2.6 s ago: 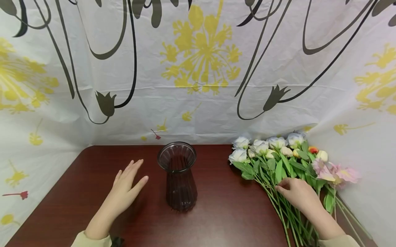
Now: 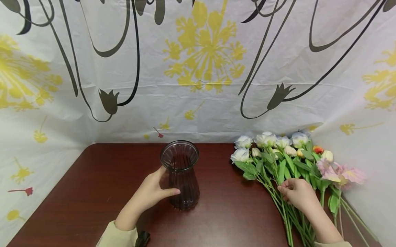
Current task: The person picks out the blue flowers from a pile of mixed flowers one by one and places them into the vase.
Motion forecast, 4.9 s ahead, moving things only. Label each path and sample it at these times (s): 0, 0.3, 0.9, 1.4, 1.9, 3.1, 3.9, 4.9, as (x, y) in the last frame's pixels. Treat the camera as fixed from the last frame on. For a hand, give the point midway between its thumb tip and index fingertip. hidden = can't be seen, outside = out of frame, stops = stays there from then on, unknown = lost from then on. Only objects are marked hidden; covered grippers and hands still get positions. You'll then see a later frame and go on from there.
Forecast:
pale blue rose with leafy stem: (277, 174) (275, 169) (267, 160) (262, 156) (257, 152) (251, 145) (246, 139) (235, 142)
left hand: (182, 175) (182, 175) (182, 174) (182, 174) (180, 173) (152, 145) (177, 155) (199, 162)
right hand: (283, 189) (281, 185) (272, 177) (266, 172) (262, 169) (256, 167) (253, 161) (249, 170)

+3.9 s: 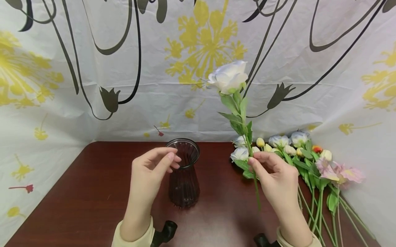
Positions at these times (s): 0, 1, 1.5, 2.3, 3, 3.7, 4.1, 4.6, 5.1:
pale blue rose with leafy stem: (246, 138) (236, 140) (222, 148) (209, 155) (195, 149) (179, 145) (166, 142) (151, 139) (136, 137)
left hand: (178, 153) (201, 160) (212, 165) (223, 171) (211, 163) (193, 154) (182, 150) (168, 145) (157, 143)
right hand: (254, 159) (249, 168) (242, 178) (231, 185) (222, 179) (219, 179) (218, 178) (214, 178) (201, 179)

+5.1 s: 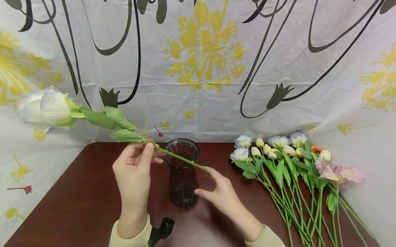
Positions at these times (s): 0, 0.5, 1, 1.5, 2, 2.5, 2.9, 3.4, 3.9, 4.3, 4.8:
pale blue rose with leafy stem: (136, 137) (125, 137) (118, 136) (117, 136) (127, 134) (141, 134) (149, 134) (155, 137) (159, 140) (162, 142) (166, 146)
left hand: (157, 143) (146, 141) (138, 140) (137, 139) (146, 141) (159, 144) (164, 145) (168, 149) (172, 149) stops

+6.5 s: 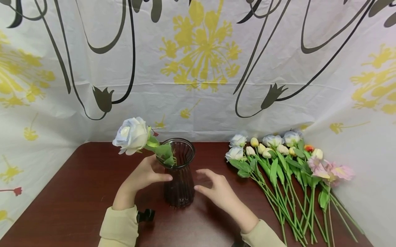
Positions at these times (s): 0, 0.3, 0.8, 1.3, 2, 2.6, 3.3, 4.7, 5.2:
pale pink tulip: (265, 174) (265, 174) (265, 174) (265, 174) (265, 174) (265, 174) (265, 174) (270, 171) (281, 168)
right hand: (199, 179) (205, 174) (222, 168) (244, 164) (264, 179) (277, 187) (279, 193) (283, 190) (293, 189)

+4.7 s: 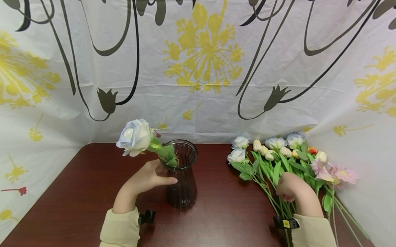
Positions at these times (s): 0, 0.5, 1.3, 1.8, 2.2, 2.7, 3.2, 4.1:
pale pink tulip: (273, 173) (284, 171) (287, 172) (284, 167) stops
right hand: (286, 193) (296, 191) (293, 192) (291, 189) (282, 192) (277, 199) stops

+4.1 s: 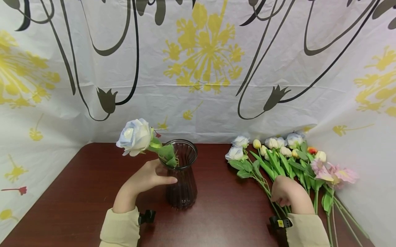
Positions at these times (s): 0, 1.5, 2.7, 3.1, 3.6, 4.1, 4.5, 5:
pale blue rose with leafy stem: (258, 180) (261, 173) (260, 158) (259, 155) (258, 151) (254, 149) (249, 148) (240, 149)
left hand: (180, 171) (181, 170) (182, 168) (181, 169) (179, 170) (170, 175) (175, 176) (178, 169)
right hand: (277, 199) (277, 187) (271, 175) (269, 173) (267, 170) (264, 169) (261, 168) (253, 168)

